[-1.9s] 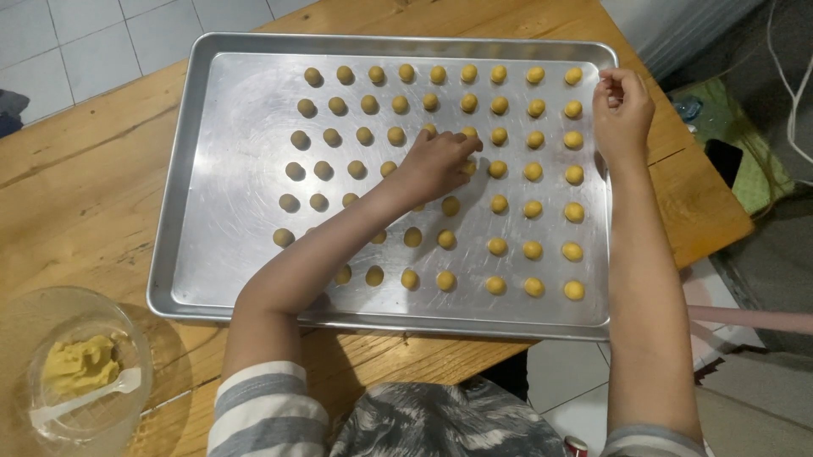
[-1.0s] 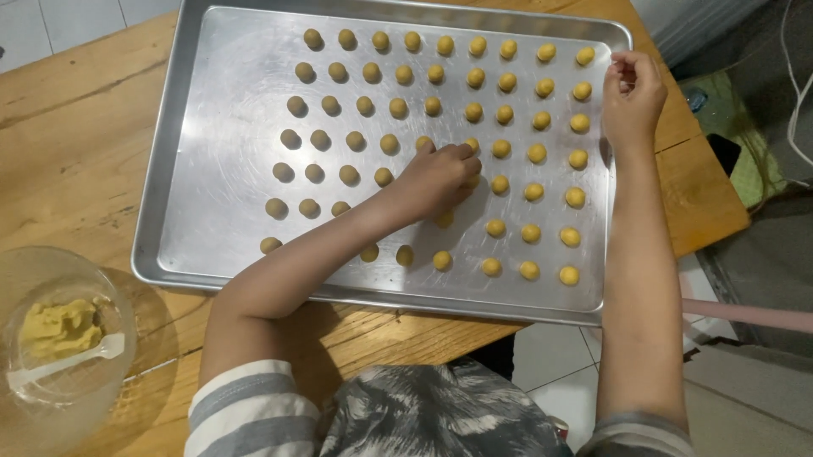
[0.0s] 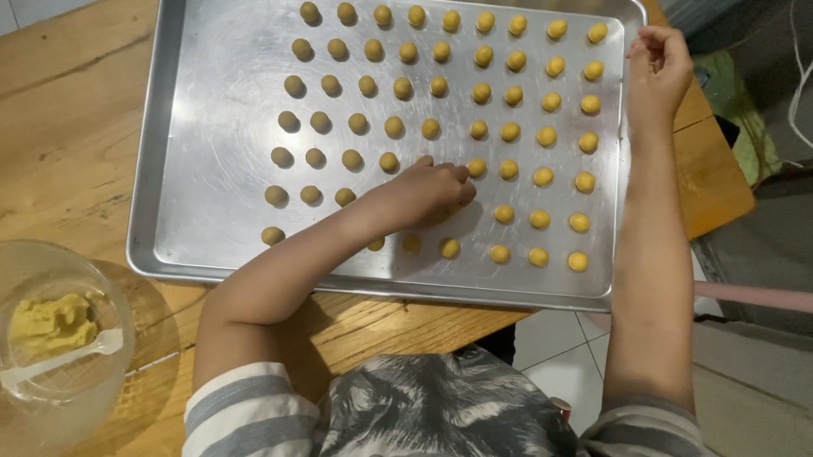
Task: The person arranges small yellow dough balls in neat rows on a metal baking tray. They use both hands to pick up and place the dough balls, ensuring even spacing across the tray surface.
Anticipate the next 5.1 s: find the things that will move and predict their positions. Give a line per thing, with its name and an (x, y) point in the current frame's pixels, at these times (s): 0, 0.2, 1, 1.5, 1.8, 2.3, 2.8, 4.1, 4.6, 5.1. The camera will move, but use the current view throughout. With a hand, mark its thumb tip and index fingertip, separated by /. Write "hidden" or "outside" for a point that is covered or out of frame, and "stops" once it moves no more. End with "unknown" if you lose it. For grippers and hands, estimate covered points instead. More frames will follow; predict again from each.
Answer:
yellow dough ball: (453, 207) (463, 208) (472, 210) stops
yellow dough ball: (448, 248) (448, 248) (448, 248) (464, 252) stops
left hand: (453, 197)/(449, 205) (463, 205)/(461, 205) (431, 250)/(459, 238) (468, 243)/(471, 245) (459, 252)/(472, 249) (419, 127)/(442, 111) (431, 49)/(435, 48) (436, 81)/(434, 93) (433, 87)/(447, 70) (441, 91)/(443, 92)
right hand: (641, 44)/(637, 31) (640, 42)/(637, 30) (637, 42)/(633, 32) (643, 41)/(640, 30) (640, 42)/(637, 31) (641, 42)/(638, 30) (637, 45)/(635, 33) (630, 49)/(620, 39) stops

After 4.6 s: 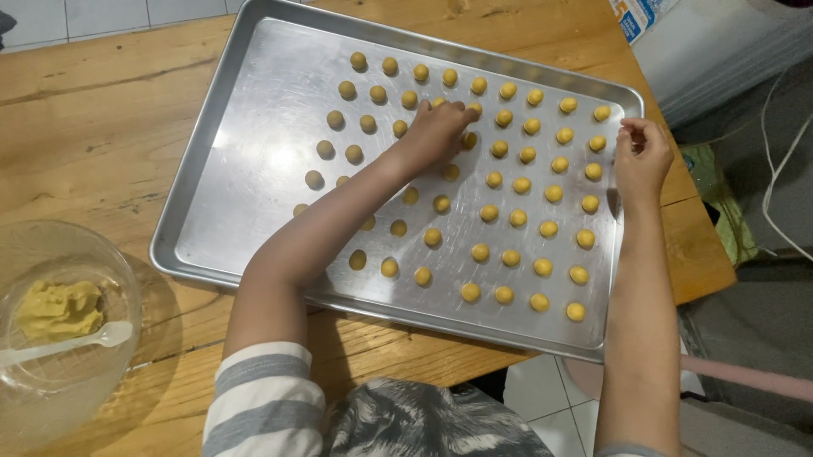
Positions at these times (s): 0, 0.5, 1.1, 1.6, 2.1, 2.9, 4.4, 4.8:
left hand: (458, 137)/(472, 124) (464, 142)/(465, 142) (445, 163)/(443, 174) (453, 164)/(459, 163) (467, 141)/(483, 132) (461, 163)/(456, 172) (444, 200)/(454, 199) (439, 193)/(449, 200)

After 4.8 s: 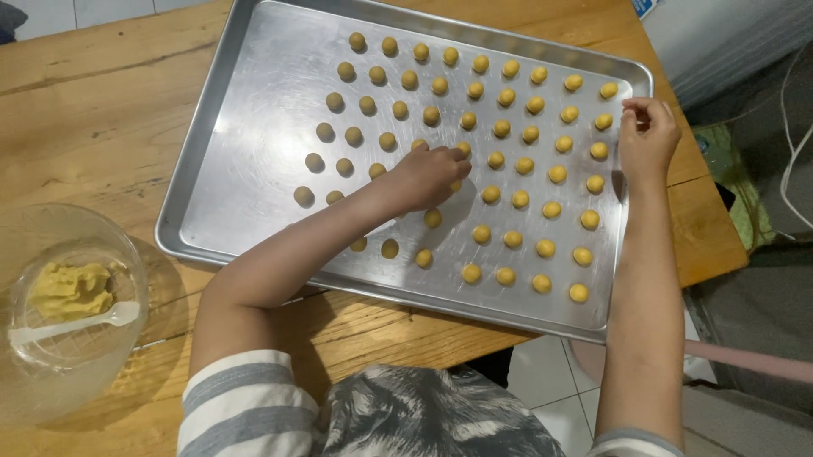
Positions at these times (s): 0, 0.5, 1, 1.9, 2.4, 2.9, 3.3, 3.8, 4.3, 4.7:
yellow dough ball: (423, 258) (423, 258) (423, 258) (423, 258) (430, 261) (435, 263) stops
left hand: (440, 176)/(450, 183) (414, 212)/(450, 198) (441, 227)/(437, 229) (415, 243)/(435, 236) (429, 257)/(436, 259) (419, 271)/(449, 248) (432, 270)/(440, 255) (410, 191)/(416, 178) (454, 56)/(470, 45) (450, 54)/(462, 49)

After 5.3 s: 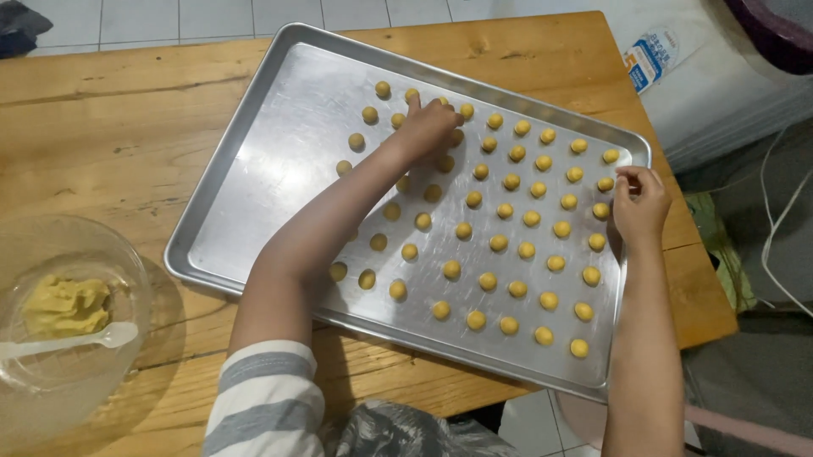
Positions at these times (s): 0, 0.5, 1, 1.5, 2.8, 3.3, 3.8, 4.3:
yellow dough ball: (455, 136) (458, 136) (454, 159) stops
yellow dough ball: (445, 164) (445, 164) (445, 164) (445, 164) (459, 187) stops
yellow dough ball: (432, 193) (432, 193) (432, 193) (432, 193) (432, 193) (432, 193) (432, 193) (454, 215)
left hand: (447, 132)/(442, 139) (443, 131)/(456, 126) (364, 194)/(371, 176) (389, 187)/(394, 174) (449, 180)/(451, 186) (444, 181)/(462, 169) (433, 202)/(454, 198) (433, 203)/(453, 203)
right hand: (625, 178)/(615, 172) (624, 177)/(614, 172) (520, 250)/(512, 239) (475, 352)/(467, 367) (566, 342)/(563, 327) (573, 334)/(568, 323) (573, 330)/(568, 320) (570, 328)/(564, 319)

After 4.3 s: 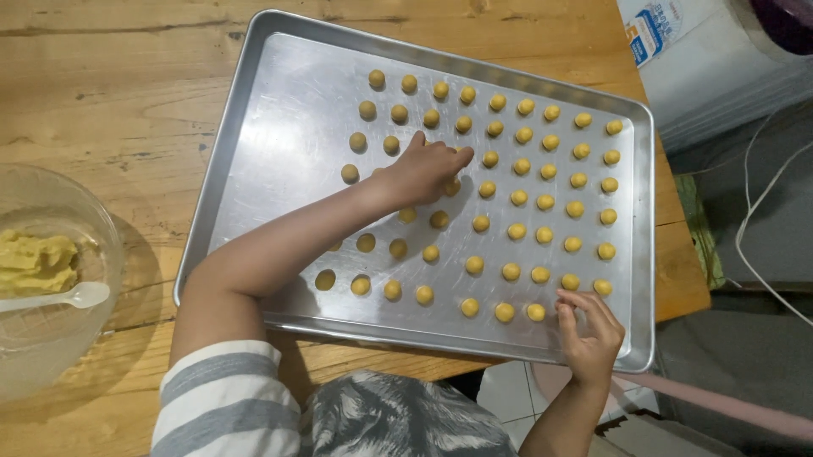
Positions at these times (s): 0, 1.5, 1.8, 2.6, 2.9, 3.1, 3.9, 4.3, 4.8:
left hand: (429, 172)/(451, 173) (442, 147)/(458, 139) (454, 129)/(462, 116) (454, 114)/(460, 120) (448, 136)/(470, 123) (460, 147)/(453, 153) (446, 190)/(449, 177) (448, 193)/(454, 168) (432, 232)/(449, 211)

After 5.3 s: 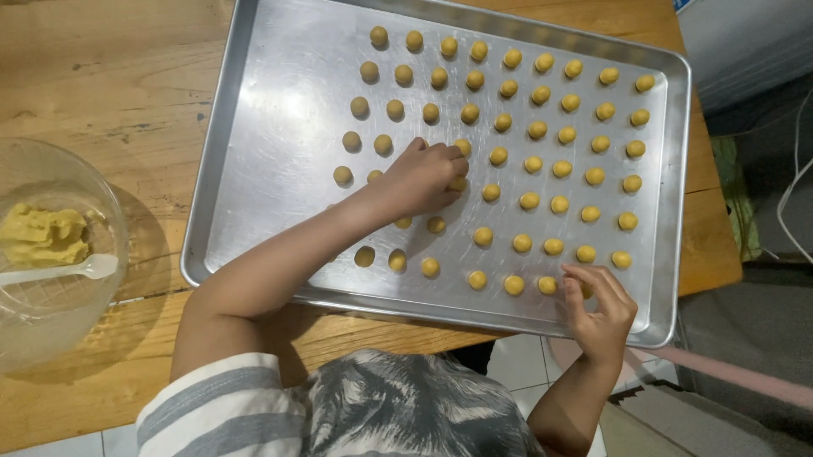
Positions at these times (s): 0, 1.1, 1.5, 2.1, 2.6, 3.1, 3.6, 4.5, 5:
left hand: (448, 194)/(461, 175) (439, 190)/(458, 174) (445, 197)/(462, 175) (458, 193)/(453, 157) (447, 196)/(457, 173) (421, 234)/(447, 217) (435, 233)/(450, 226) (423, 264)/(440, 257) (432, 270)/(445, 267)

